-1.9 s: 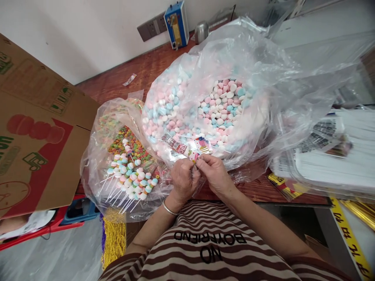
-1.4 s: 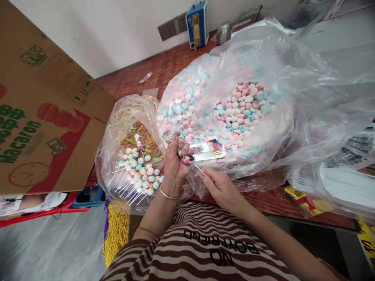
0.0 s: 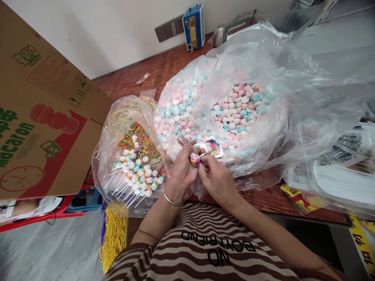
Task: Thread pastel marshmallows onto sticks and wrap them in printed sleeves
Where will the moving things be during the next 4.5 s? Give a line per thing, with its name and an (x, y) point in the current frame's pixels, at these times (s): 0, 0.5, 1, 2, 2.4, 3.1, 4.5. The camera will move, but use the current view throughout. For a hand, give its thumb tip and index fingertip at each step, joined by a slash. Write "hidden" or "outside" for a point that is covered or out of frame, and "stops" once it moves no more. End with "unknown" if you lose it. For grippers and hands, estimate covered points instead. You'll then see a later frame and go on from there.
marshmallow skewer in printed sleeve: (190, 153) (200, 145) (190, 141) (188, 141) (192, 141) (188, 142) (193, 142)
left hand: (188, 136)/(196, 143) (209, 159)/(207, 148) (193, 146)/(191, 143) (193, 150)/(189, 152) (190, 149)/(189, 145) (198, 150)/(201, 146) (199, 156)/(203, 156)
right hand: (201, 165)/(199, 164) (205, 156)/(206, 167) (197, 163)/(196, 169) (197, 161)/(197, 162) (202, 161)/(202, 169) (201, 165)/(199, 168) (202, 166)/(200, 168)

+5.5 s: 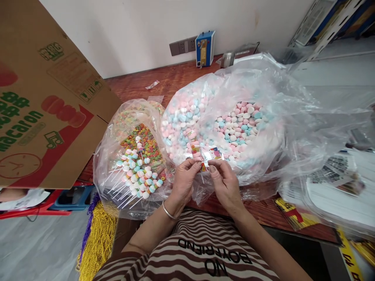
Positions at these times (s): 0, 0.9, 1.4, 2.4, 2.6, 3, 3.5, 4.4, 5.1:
marshmallow skewer in printed sleeve: (197, 156) (197, 152) (188, 161) (213, 168) (217, 170) (243, 193) (245, 185) (232, 177) (222, 173)
gold twist tie: hidden hidden hidden hidden hidden hidden (225, 190) (221, 189) (218, 183)
left hand: (203, 161)/(200, 162) (205, 166)/(202, 164) (202, 175)/(199, 173) (220, 187)/(216, 187) (215, 182)/(216, 186) (227, 197)/(228, 199) (226, 191)/(228, 191) (219, 190)/(223, 186) (216, 185)/(224, 183)
right hand: (210, 167)/(207, 164) (204, 164)/(201, 168) (198, 171)/(194, 175) (265, 204)/(259, 205) (269, 213)/(263, 215) (239, 195)/(234, 185) (231, 200)/(227, 194) (227, 194)/(223, 200) (219, 189)/(218, 183)

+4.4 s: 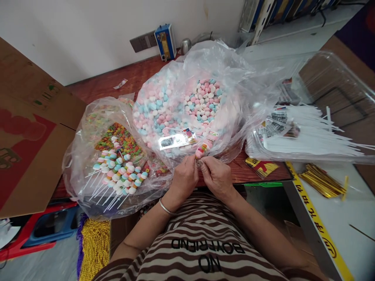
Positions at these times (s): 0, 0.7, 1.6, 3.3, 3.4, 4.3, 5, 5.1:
marshmallow skewer in printed sleeve: (204, 147) (195, 145) (194, 190) hidden hidden hidden hidden hidden
clear printed sleeve: hidden hidden hidden (169, 143) (169, 143) (174, 141) (173, 133) (175, 129)
left hand: (196, 161)/(200, 158) (192, 157)/(199, 155) (191, 164)/(195, 156) (83, 194)/(66, 184) (102, 181)/(93, 172) (187, 154)/(190, 150) (187, 144)/(192, 137) (183, 141)/(187, 132)
right hand: (201, 162)/(200, 168) (194, 159)/(193, 156) (200, 169)/(204, 174) (140, 227)/(143, 229) (151, 187)/(152, 190) (186, 130)/(186, 131) (189, 125)/(183, 127) (189, 125)/(183, 127)

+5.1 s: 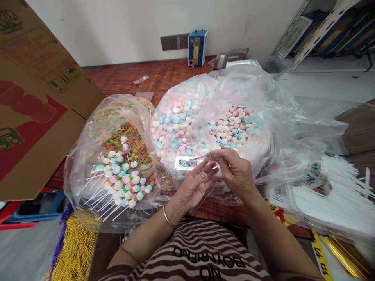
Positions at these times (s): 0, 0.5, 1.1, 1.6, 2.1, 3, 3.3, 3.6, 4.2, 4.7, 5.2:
clear printed sleeve: (200, 158) (180, 171) (173, 182) (159, 183) (61, 224) (82, 207) (95, 202) (101, 194) (114, 187) (124, 183) (131, 181)
pastel marshmallow skewer: hidden hidden hidden hidden hidden (139, 170) (137, 177) (139, 174) (149, 184) (161, 188) (168, 185)
left hand: (206, 174)/(209, 160) (193, 167)/(190, 169) (179, 175)/(174, 176) (154, 166)/(158, 181) (50, 216)/(72, 222) (74, 198)/(86, 206) (85, 192)/(94, 202) (93, 183)/(100, 193) (112, 174)/(118, 183) (128, 170)/(127, 180) (136, 169)/(133, 178)
right hand: (217, 156)/(209, 157) (198, 172)/(198, 169) (190, 179)/(201, 193) (183, 197)/(178, 186) (126, 157)/(129, 157) (150, 174)/(149, 178) (139, 191)/(142, 186) (147, 181)/(148, 186) (171, 194)/(165, 194) (185, 202)/(180, 198) (193, 200)/(188, 202)

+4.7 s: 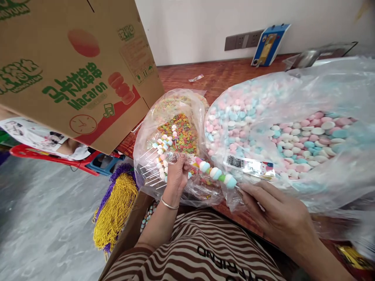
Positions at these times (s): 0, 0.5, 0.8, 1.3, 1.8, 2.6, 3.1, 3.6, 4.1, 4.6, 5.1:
clear printed sleeve: (182, 158) (188, 159) (192, 158) (206, 156) (212, 149) (207, 150) (221, 147) (217, 153) (220, 153) (224, 155) (238, 151)
pastel marshmallow skewer: (215, 173) (222, 173) (224, 173) (223, 173) (227, 170) (225, 169) (229, 171) (227, 171) (232, 174) (234, 174) (244, 173)
left hand: (185, 150)/(180, 159) (192, 150)/(185, 159) (200, 151)/(192, 159) (212, 147)/(209, 147) (207, 141)/(214, 141) (210, 138)/(213, 136) (232, 149)/(236, 150) (224, 144)/(220, 135) (228, 149)/(233, 154) (228, 147)/(234, 163) (241, 158)/(247, 163)
right hand: (243, 194)/(236, 189) (252, 196)/(244, 196) (251, 195)/(244, 194) (245, 193)/(240, 195) (242, 190)/(238, 199) (239, 191)/(237, 187) (237, 188)/(232, 195) (241, 192)/(236, 191) (243, 188)/(233, 197) (242, 192)/(239, 189) (251, 189)/(239, 194)

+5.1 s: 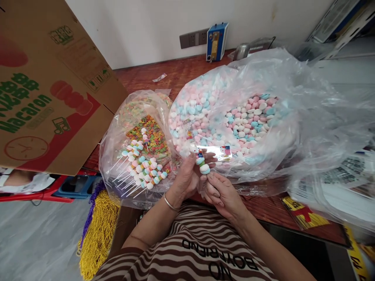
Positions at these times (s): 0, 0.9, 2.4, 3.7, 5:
clear printed sleeve: (192, 143) (185, 148) (188, 153) (190, 150) (192, 151)
left hand: (193, 149)/(204, 151) (182, 135)/(192, 138) (193, 135)/(196, 134) (198, 141)/(198, 139) (201, 136)/(204, 140)
right hand: (208, 174)/(202, 181) (211, 180)/(207, 187) (208, 180)/(207, 189) (209, 176)/(202, 183) (208, 180)/(203, 176)

